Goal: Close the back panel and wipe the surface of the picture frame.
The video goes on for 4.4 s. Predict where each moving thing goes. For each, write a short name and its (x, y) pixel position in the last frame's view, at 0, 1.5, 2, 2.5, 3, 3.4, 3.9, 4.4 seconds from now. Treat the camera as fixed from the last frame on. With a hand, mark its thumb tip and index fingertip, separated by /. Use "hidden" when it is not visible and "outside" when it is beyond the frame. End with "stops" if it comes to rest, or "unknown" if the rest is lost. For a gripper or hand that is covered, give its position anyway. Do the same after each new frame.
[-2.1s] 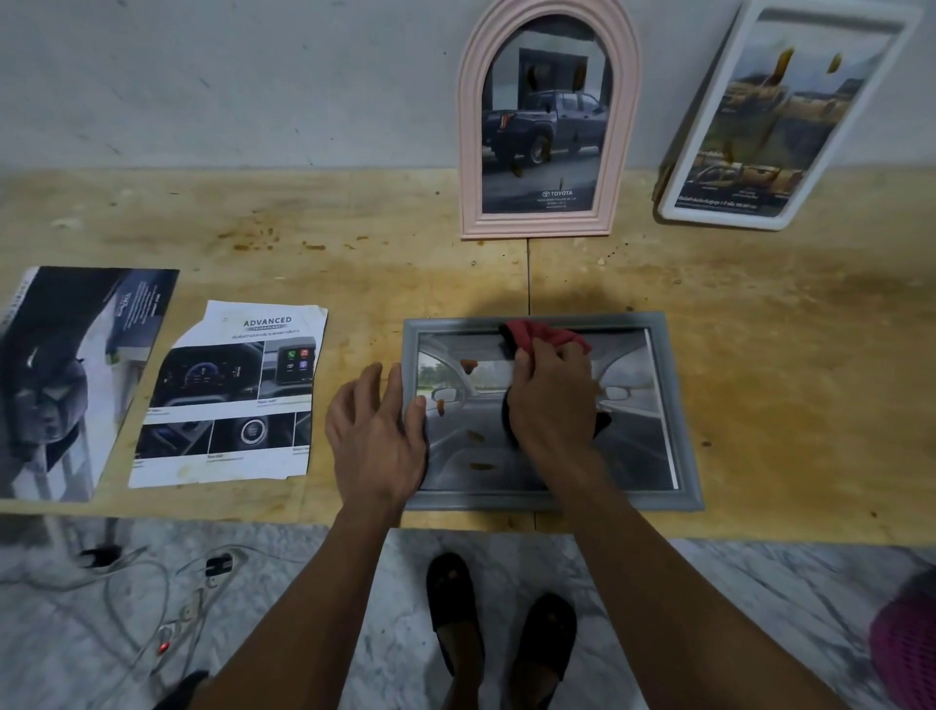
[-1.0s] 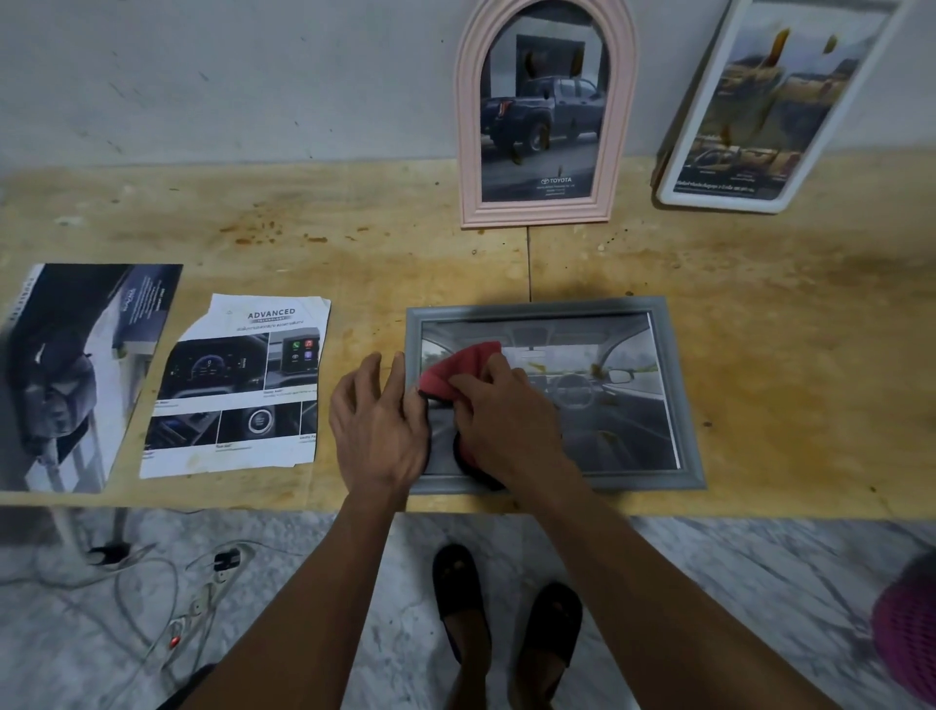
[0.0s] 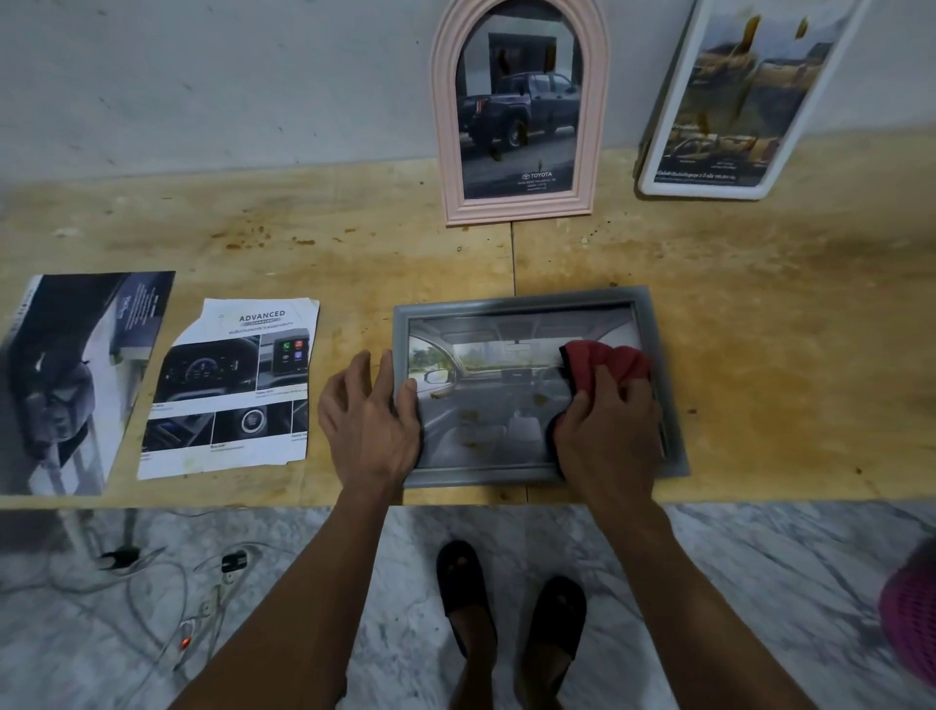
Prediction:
red cloth with black trim: (603, 381) (514, 428) (608, 409) (625, 378) (609, 342) (525, 325) (410, 362) (487, 432)
right hand: (588, 393)/(603, 371) (531, 442)/(509, 428) (620, 440)/(618, 431) (655, 371)/(657, 369) (599, 352)/(619, 321) (517, 327)/(530, 301) (412, 372)/(408, 348) (494, 440)/(479, 421)

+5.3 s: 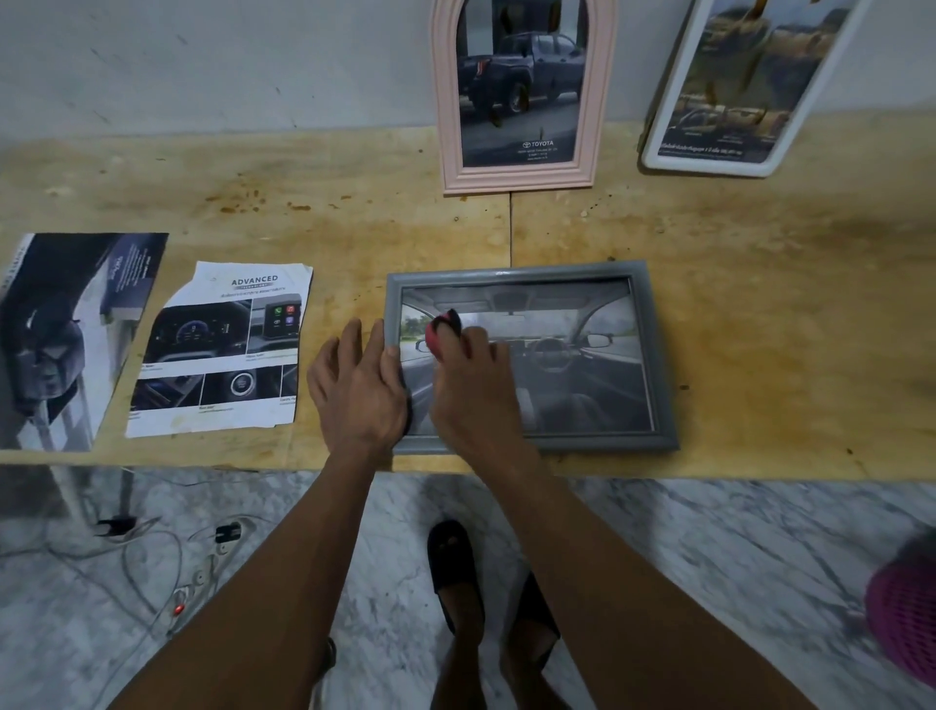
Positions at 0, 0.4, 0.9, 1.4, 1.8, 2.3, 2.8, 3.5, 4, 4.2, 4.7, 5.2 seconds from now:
grey rectangular picture frame: (524, 356) (524, 356) (524, 356) (524, 356) (524, 356) (520, 358) (482, 337) (213, 113) (235, 82) (254, 88) (265, 95) (265, 92)
red cloth with black trim: (445, 337) (594, 335) (605, 404) (711, 344) (727, 364) (725, 382) stops
left hand: (385, 349)/(378, 323) (400, 348)/(381, 327) (397, 346)/(381, 327) (391, 348)/(377, 322) (398, 358)/(373, 339) (391, 357)/(395, 371) (305, 317)/(327, 349) (2, 123)/(20, 116) (97, 98)/(105, 88) (125, 110)/(137, 96) (129, 112)/(154, 103) (130, 109)/(151, 94)
right hand: (444, 374)/(446, 324) (593, 361)/(604, 323) (633, 421)/(616, 401) (723, 381)/(725, 329) (682, 403)/(687, 348) (642, 368)/(649, 364) (662, 332)/(646, 314) (410, 91)/(414, 84) (378, 79)/(380, 73) (385, 87)/(391, 83) (388, 99)/(398, 91) (384, 87)/(400, 74)

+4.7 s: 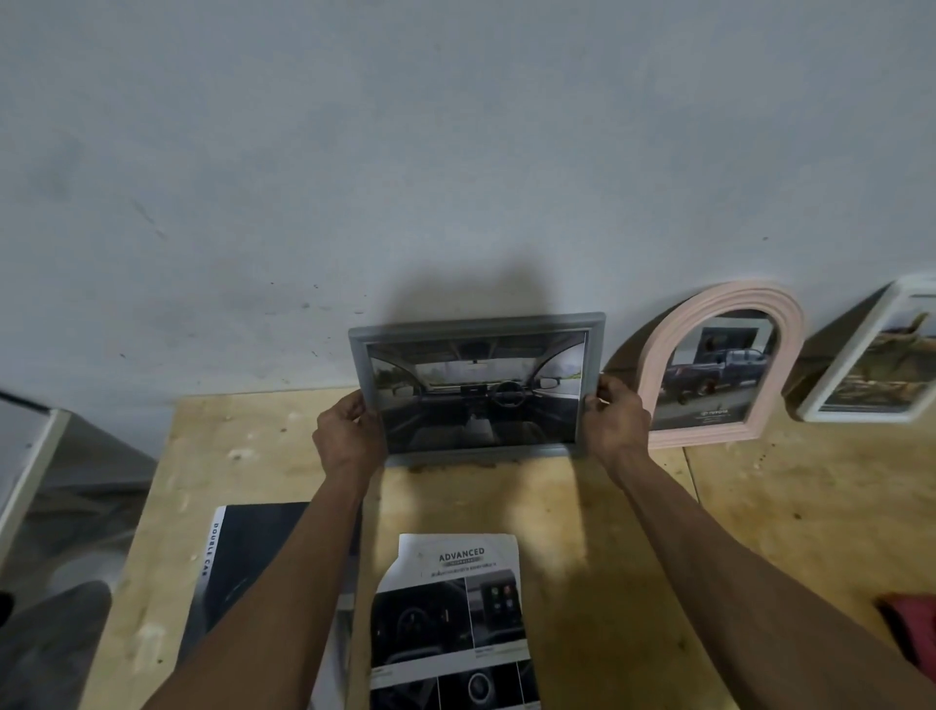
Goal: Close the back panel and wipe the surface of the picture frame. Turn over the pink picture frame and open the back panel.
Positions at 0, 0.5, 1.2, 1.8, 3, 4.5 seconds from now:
pink arched picture frame: (717, 367) (717, 367) (717, 367) (714, 369) (842, 663) (740, 656)
left hand: (359, 418)/(373, 400) (359, 414)/(369, 391) (380, 422)/(357, 409) (655, 385)/(654, 378) (692, 633)/(716, 654) outside/(657, 667)
right hand: (595, 395)/(594, 378) (594, 388)/(597, 367) (633, 400)/(627, 378) (780, 380)/(770, 369) outside/(932, 661) (869, 703)/(846, 651)

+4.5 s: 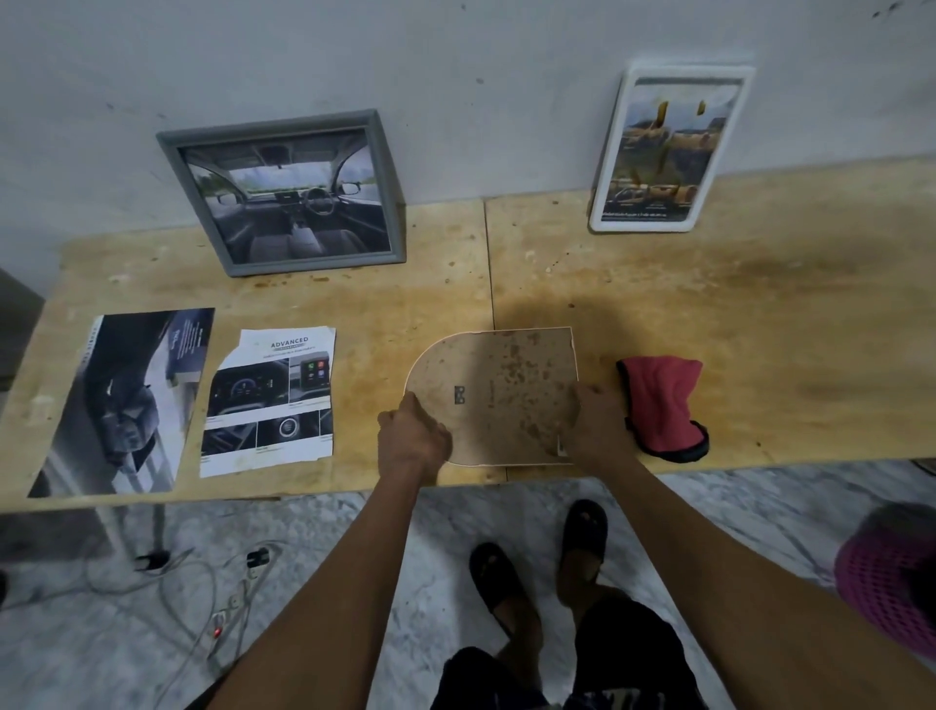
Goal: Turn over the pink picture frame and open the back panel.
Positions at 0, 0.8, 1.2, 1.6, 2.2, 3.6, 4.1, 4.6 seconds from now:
brown arched back panel: (491, 397) (492, 399) (479, 400) (463, 403) (443, 378) (494, 269) stops
left hand: (443, 426)/(420, 404) (441, 403)/(421, 417) (429, 404)/(407, 422) (409, 408)/(396, 425) (380, 398)/(383, 393) (433, 265)/(431, 271) (436, 391)/(423, 397) (448, 419)/(437, 419)
right hand: (574, 418)/(574, 391) (557, 425)/(563, 389) (554, 427)/(568, 377) (554, 415)/(558, 377) (540, 370)/(554, 350) (559, 282)/(564, 256) (562, 380)/(565, 355) (566, 419)/(566, 396)

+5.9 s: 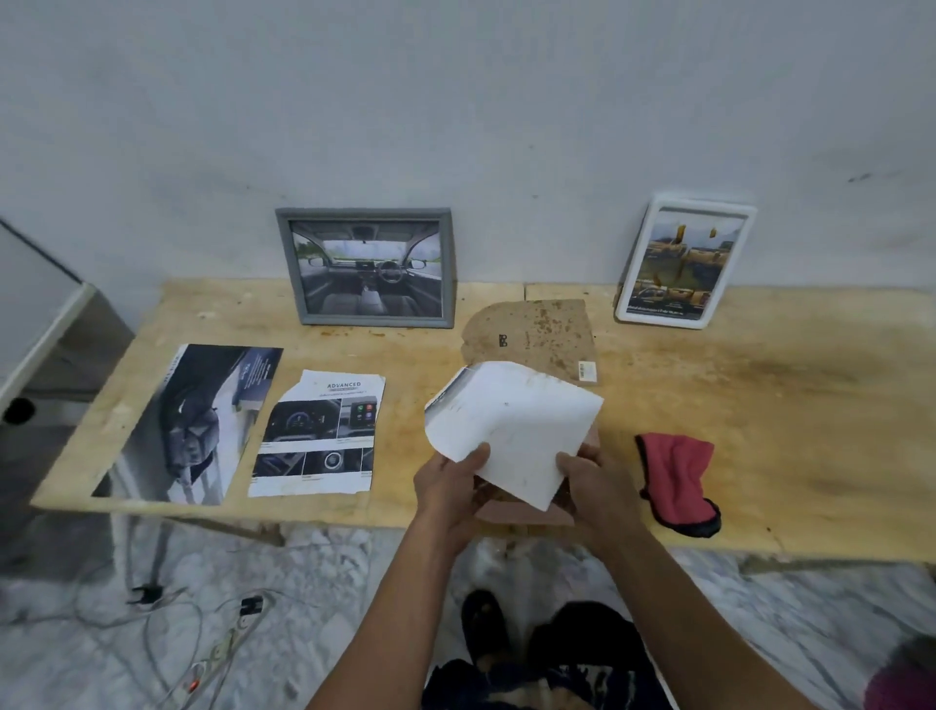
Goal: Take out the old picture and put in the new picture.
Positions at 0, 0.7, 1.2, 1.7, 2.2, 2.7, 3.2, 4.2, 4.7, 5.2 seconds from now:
arched pickup truck picture with white back: (513, 427) (389, 534) (223, 459) (180, 428) (193, 433) (182, 434) stops
arched "Advanced" car dashboard picture: (320, 432) (320, 432) (320, 432) (320, 432) (320, 432) (318, 431) (307, 427) (463, 408) (539, 433) (544, 412)
left hand: (489, 453)/(479, 444) (328, 552)/(328, 537) (165, 455)/(151, 453) (133, 425)/(124, 417) (145, 447)/(126, 420) (278, 445)/(279, 437) (269, 425)/(257, 415) (436, 438)/(422, 416) (466, 435)/(474, 417) (482, 409)/(476, 397)
right hand: (559, 458)/(563, 447) (455, 508)/(451, 509) (269, 470)/(278, 462) (215, 439)/(207, 433) (244, 423)/(243, 431) (350, 449)/(366, 435) (347, 439)/(349, 432) (506, 442)/(511, 425) (619, 433)/(608, 419) (603, 417)/(610, 405)

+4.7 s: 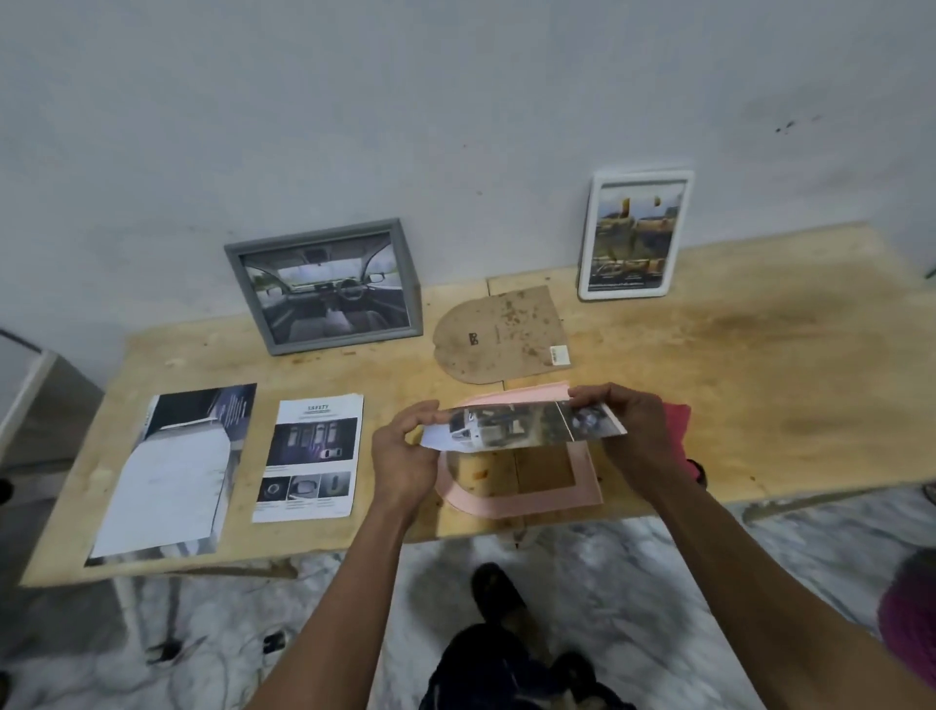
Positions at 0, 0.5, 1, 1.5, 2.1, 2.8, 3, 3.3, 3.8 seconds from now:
arched "Advanced" car dashboard picture: (515, 426) (519, 403) (529, 451) (512, 452) (514, 448) (511, 449) (512, 446) (501, 446) (501, 446)
left hand: (445, 441)/(450, 422) (459, 411)/(451, 401) (466, 459)/(448, 449) (472, 470)/(448, 449) (472, 479)/(441, 445) (475, 451)/(426, 430) (465, 406)/(428, 393) (465, 361)/(435, 359) (463, 343)/(444, 355)
right hand: (591, 413)/(578, 402) (577, 400)/(581, 386) (583, 431)/(579, 420) (571, 437)/(576, 427) (566, 458)/(574, 429) (566, 441)/(578, 422) (570, 398)/(584, 381) (553, 346)/(567, 333) (549, 325)/(561, 324)

